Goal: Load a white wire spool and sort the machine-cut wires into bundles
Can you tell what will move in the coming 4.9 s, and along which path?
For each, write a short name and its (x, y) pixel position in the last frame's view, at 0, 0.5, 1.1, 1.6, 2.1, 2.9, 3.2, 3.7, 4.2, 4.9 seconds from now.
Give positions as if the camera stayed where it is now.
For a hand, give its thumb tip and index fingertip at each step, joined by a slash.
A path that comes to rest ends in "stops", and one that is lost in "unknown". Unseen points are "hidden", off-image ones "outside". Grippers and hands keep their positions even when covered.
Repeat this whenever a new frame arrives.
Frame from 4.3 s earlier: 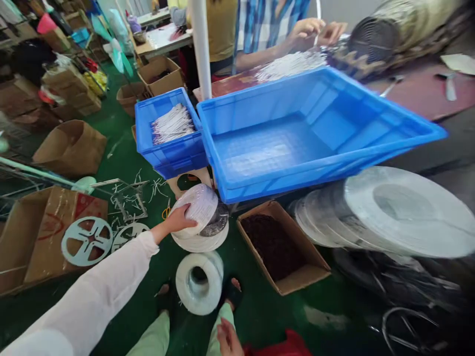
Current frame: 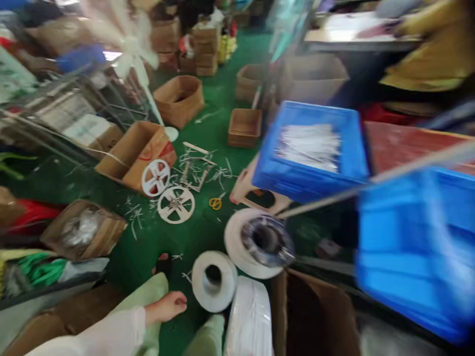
large white wire coil: hidden (92, 219) (141, 181) (163, 191) (166, 193) (165, 192) stops
left hand: (189, 309)/(185, 305) (113, 222)/(127, 230) (139, 195)/(141, 196) (158, 196)/(159, 195) (160, 198)/(161, 198) (160, 200)/(159, 198) stops

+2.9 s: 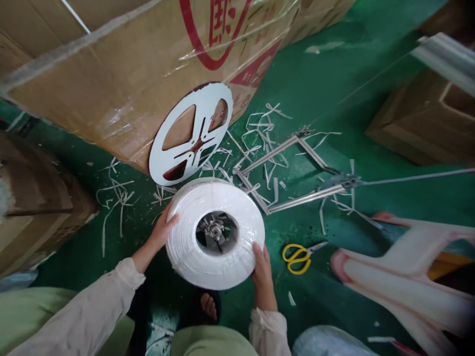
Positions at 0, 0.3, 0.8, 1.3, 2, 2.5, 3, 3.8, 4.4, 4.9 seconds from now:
left hand: (178, 214)/(176, 200) (178, 215)/(175, 201) (178, 218)/(175, 204) (172, 227)/(169, 211) (170, 211)/(172, 204) (183, 215)/(171, 195) (186, 214)/(174, 195) (196, 210)/(178, 189) (197, 205)/(178, 191) (198, 205)/(182, 191)
right hand: (255, 243)/(254, 234) (251, 243)/(255, 234) (244, 246)/(260, 237) (234, 255)/(263, 245) (228, 238)/(260, 231) (234, 237)/(264, 232) (248, 241)/(258, 231) stops

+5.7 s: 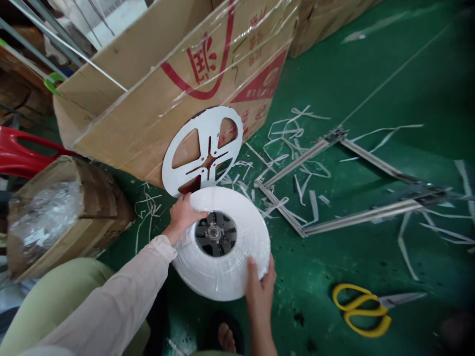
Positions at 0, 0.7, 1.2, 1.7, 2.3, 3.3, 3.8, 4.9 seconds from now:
large white wire coil: (219, 240) (224, 244) (226, 250) (222, 251) (224, 252) (221, 247) (220, 245) (218, 251)
left hand: (207, 214)/(193, 197) (210, 215)/(197, 202) (208, 227)/(194, 203) (200, 238)/(192, 213) (222, 292)/(226, 282) (222, 293)/(227, 277) (202, 235)/(209, 221) (180, 187)/(176, 165)

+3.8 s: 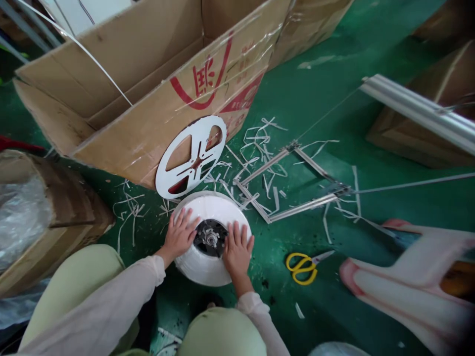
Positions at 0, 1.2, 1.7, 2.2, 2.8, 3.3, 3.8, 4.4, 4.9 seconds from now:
white spoked reel cover plate: (191, 157) (196, 158) (205, 160) (201, 179) (209, 248) (211, 243) stops
left hand: (195, 231)/(200, 218) (181, 191)/(178, 171) (187, 167)/(187, 167) (117, 200)/(135, 203) (168, 224)/(167, 229) (174, 212)/(174, 213) unknown

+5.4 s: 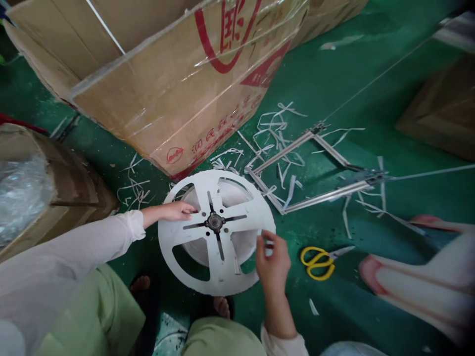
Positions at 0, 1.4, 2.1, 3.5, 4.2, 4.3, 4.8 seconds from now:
white spoked reel cover plate: (216, 230) (228, 232) (231, 230) (224, 224) stops
left hand: (196, 220)/(197, 213) (204, 226)/(205, 226) (206, 227)/(204, 227) (186, 191)/(184, 196) (188, 195)/(187, 196) (189, 194)/(187, 195) (207, 220)/(212, 201)
right hand: (257, 237)/(261, 230) (240, 236)/(245, 244) (240, 235)/(245, 243) (271, 224)/(265, 233) (269, 230)/(264, 240) (267, 229)/(264, 240) (239, 230)/(243, 215)

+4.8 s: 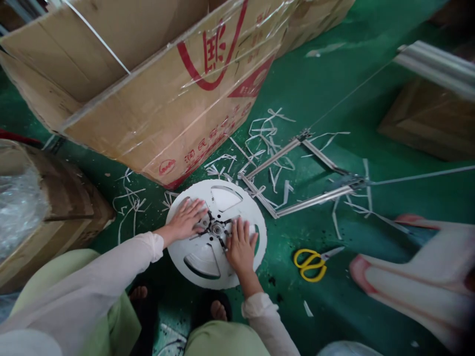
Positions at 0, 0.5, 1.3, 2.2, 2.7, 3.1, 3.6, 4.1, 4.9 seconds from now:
small black wing nuts: (274, 286) (274, 286) (274, 286) (274, 286) (280, 292) (284, 297) (289, 285) (237, 253) (225, 236)
left hand: (202, 228)/(207, 208) (204, 224)/(209, 204) (240, 225)/(239, 224) (191, 235)/(205, 205) (191, 233)/(206, 206) (189, 223)/(192, 210) (226, 266)/(224, 260) (227, 245)/(221, 258) (204, 211)/(216, 219)
right hand: (234, 236)/(238, 221) (232, 232)/(235, 216) (231, 236)/(233, 222) (234, 232)/(241, 217) (241, 233)/(245, 217) (285, 297)/(289, 296) (285, 276)/(282, 275) (237, 256)/(238, 251) (231, 242)/(233, 231)

